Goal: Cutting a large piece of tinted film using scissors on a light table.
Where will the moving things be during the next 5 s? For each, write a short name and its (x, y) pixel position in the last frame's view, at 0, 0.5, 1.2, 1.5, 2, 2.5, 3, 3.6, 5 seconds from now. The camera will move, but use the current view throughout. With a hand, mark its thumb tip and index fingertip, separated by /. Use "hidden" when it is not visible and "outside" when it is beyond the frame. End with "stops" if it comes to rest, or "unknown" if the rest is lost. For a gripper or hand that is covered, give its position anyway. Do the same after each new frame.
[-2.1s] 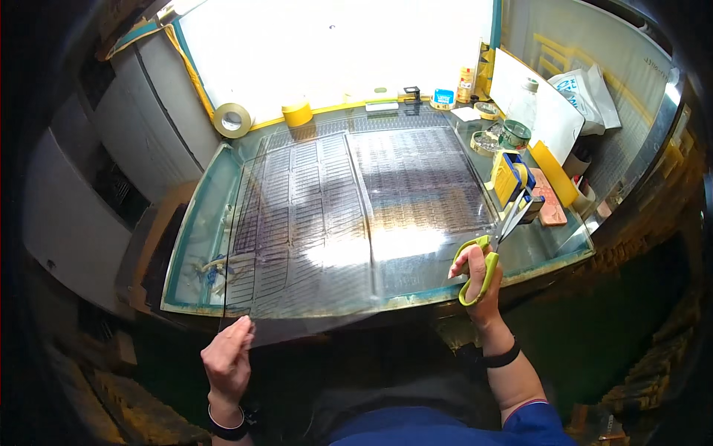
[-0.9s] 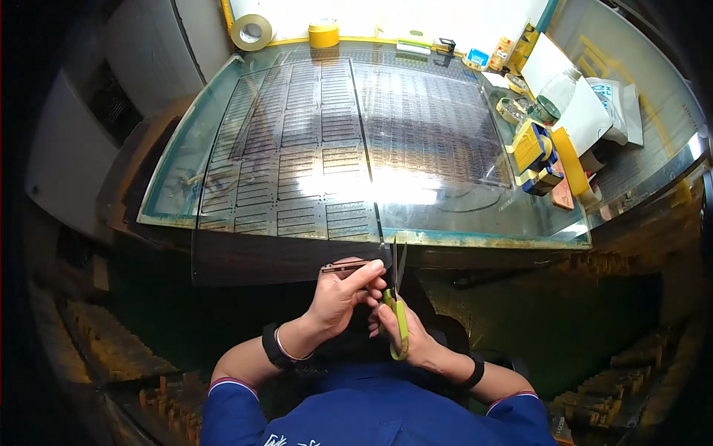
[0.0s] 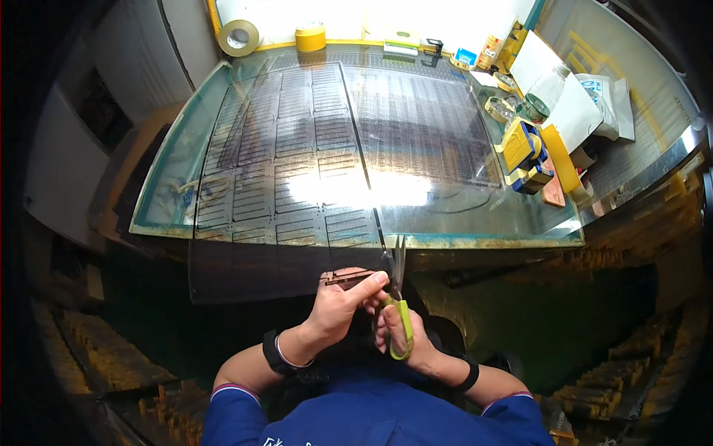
green-handled scissors: (399, 299) (510, 232) (510, 208) (505, 251) (436, 305) (453, 299) (465, 283) (440, 233) (480, 203)
tinted film sheet with line pattern: (287, 176) (285, 165) (246, 127) (267, 164) (287, 155) (245, 139) (338, 148) (343, 132) (372, 131)
left hand: (379, 277)/(383, 280) (281, 312)/(273, 267) (190, 251)/(200, 238) (218, 250)/(227, 245) (256, 272)/(266, 277) (174, 258)/(175, 242) (185, 172)/(190, 166) (270, 201)/(267, 168) (112, 201)/(112, 200)
right hand: (386, 307)/(376, 316) (489, 230)/(475, 230) (492, 204)/(474, 211) (483, 263)/(475, 269) (424, 331)/(434, 316) (431, 318)/(443, 300) (446, 304)/(458, 287) (428, 247)/(431, 239) (470, 192)/(459, 209)

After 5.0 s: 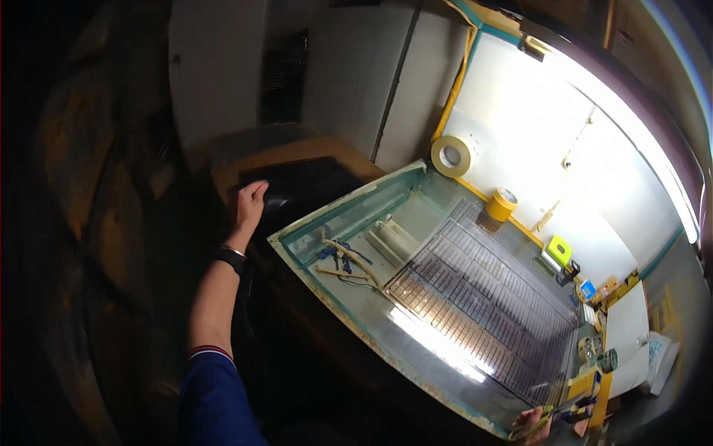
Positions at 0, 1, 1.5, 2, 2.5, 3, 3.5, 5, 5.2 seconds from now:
green-handled scissors: (544, 419) (492, 443) (490, 443) outside (532, 436) outside outside stops
tinted film sheet with dense circuit pattern: (301, 190) (456, 336) (443, 334) (460, 344) (443, 308) (439, 342) (443, 344) (439, 350) (438, 348)
left hand: (270, 188)/(270, 186) outside/(472, 428) (316, 305)/(322, 314) (388, 351)/(392, 353) (364, 348)/(376, 348) (431, 407)/(436, 407) (462, 424)/(462, 429) (462, 434)/(462, 437) (463, 432)/(462, 437)
right hand: (544, 410)/(528, 417) (468, 445)/(459, 445) (457, 445)/outside outside (510, 433)/(505, 434) outside outside stops

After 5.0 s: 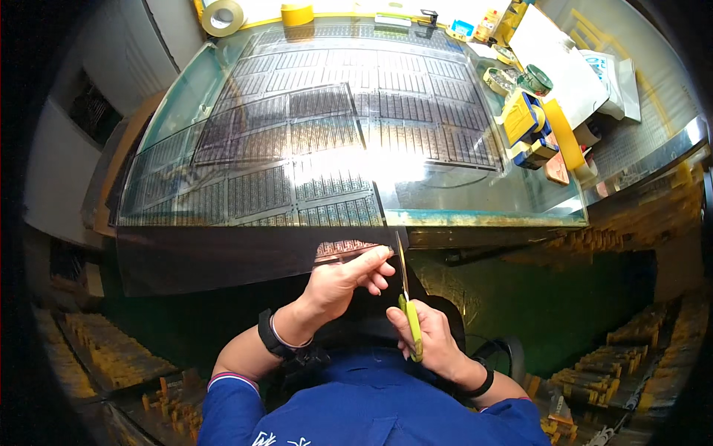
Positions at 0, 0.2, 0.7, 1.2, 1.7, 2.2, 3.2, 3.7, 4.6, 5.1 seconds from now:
green-handled scissors: (407, 301) (408, 300) (419, 275) (415, 274) (415, 281) (411, 294) (412, 295) (416, 285) (426, 278) (432, 274)
tinted film sheet with dense circuit pattern: (262, 178) (259, 177) (276, 187) (276, 189) (273, 180) (269, 174) (269, 180) (275, 184) (288, 193) (295, 198)
left hand: (379, 251)/(388, 253) (378, 248)/(388, 253) (412, 240)/(415, 252) (416, 246)/(419, 254) (403, 250)/(403, 258) (388, 250)/(393, 256) (392, 262)/(395, 269) (399, 274)/(401, 284) (410, 295)/(410, 306) (415, 306)/(414, 318)
right hand: (391, 312)/(400, 329) (392, 310)/(400, 326) (399, 284)/(380, 283) (400, 277)/(380, 264) (410, 290)/(389, 303) (393, 299)/(393, 316) (396, 302)/(406, 322) (400, 293)/(405, 309) (412, 292)/(412, 299) (418, 289)/(416, 294)

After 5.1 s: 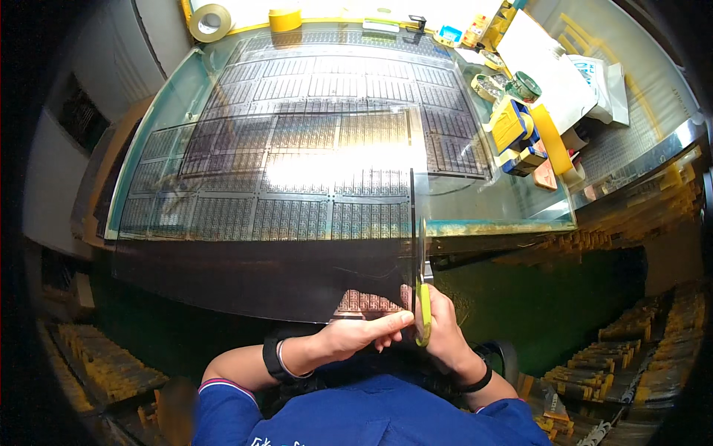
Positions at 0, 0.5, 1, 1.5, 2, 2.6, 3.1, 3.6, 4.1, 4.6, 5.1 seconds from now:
green-handled scissors: (422, 283) (428, 277) (433, 270) (440, 259) (448, 251) (463, 242) (474, 236) (486, 226) (460, 259) (387, 302) (408, 283)
tinted film sheet with dense circuit pattern: (284, 212) (284, 215) (285, 219) (291, 218) (293, 218) (305, 216) (311, 217) (315, 215) (316, 203) (257, 169) (278, 176)
left hand: (407, 315)/(406, 327) (411, 325)/(406, 338) (411, 333)/(404, 346) (413, 341)/(398, 362) (413, 350)/(399, 365) (414, 359)/(396, 373) (411, 365)/(391, 377) (409, 369)/(388, 379) (304, 352)/(295, 360) (346, 258)/(356, 259) (393, 254)/(399, 261)
right hand: (409, 298)/(407, 304) (412, 290)/(413, 301) (418, 280)/(412, 289) (423, 271)/(416, 278) (430, 264)/(425, 270) (444, 255)/(438, 257) (451, 255)/(452, 238) (468, 246)/(468, 226) (443, 263)/(438, 283) (373, 310)/(374, 329) (393, 289)/(373, 297)

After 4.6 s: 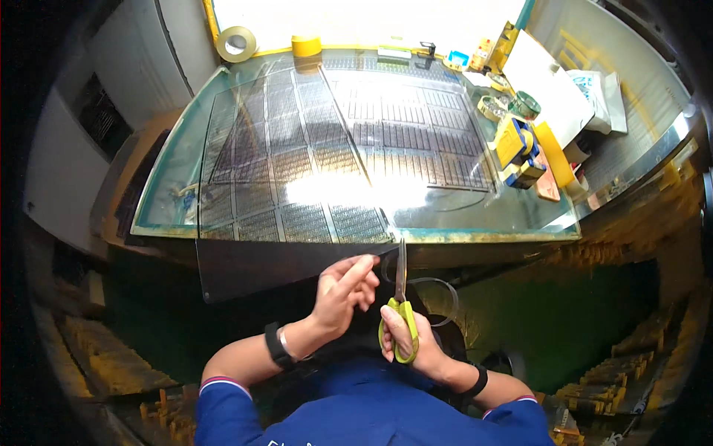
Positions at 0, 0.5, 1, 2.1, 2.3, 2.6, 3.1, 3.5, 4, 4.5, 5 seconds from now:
green-handled scissors: (400, 303) (420, 286) (421, 285) (410, 305) (406, 304) (409, 308) (469, 286) (477, 254) (455, 246) (429, 298) (423, 285)
tinted film sheet with dense circuit pattern: (287, 178) (306, 186) (310, 186) (288, 179) (287, 178) (274, 172) (205, 167) (258, 162) (301, 183) (309, 186) (309, 193)
left hand: (364, 261)/(373, 264) (407, 258)/(412, 266) (407, 261)/(411, 272) (370, 267)/(375, 269) (369, 268)/(374, 271) (341, 269)/(348, 277) (172, 269)/(162, 256) (148, 255)/(146, 239) (312, 308)/(313, 306) (408, 251)/(413, 261) (424, 258)/(422, 265)
right hand: (387, 310)/(387, 329) (406, 290)/(387, 299) (411, 287)/(389, 300) (399, 313)/(405, 335) (395, 311)/(401, 334) (401, 319)/(415, 344) (453, 318)/(450, 315) (449, 269)/(455, 277) (421, 258)/(431, 262) (421, 300)/(399, 306) (420, 287)/(395, 297)

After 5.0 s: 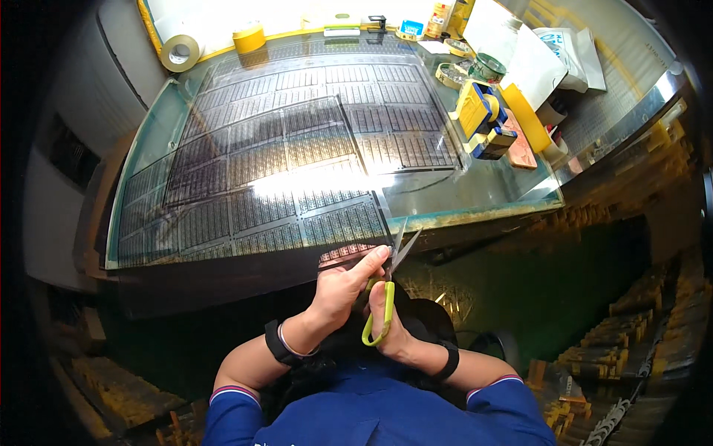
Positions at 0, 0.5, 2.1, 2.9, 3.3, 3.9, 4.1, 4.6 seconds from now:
green-handled scissors: (388, 281) (390, 281) (391, 303) (391, 298) (395, 295) (400, 285) (401, 285) (408, 278)
tinted film sheet with dense circuit pattern: (251, 201) (248, 202) (243, 199) (245, 207) (250, 208) (255, 215) (256, 217) (260, 223)
left hand: (383, 252)/(384, 259) (377, 250)/(375, 276) (362, 271)/(365, 273) (369, 279)/(369, 289) (375, 290)/(370, 302) (383, 305)/(381, 314) (383, 310)/(381, 319) (391, 324)/(387, 334)
right hand: (382, 285)/(361, 295) (375, 286)/(356, 293) (376, 317)/(387, 330) (373, 308)/(386, 323) (376, 304)/(387, 317) (387, 302)/(391, 302) (387, 307)/(389, 307) (393, 299)/(394, 300)

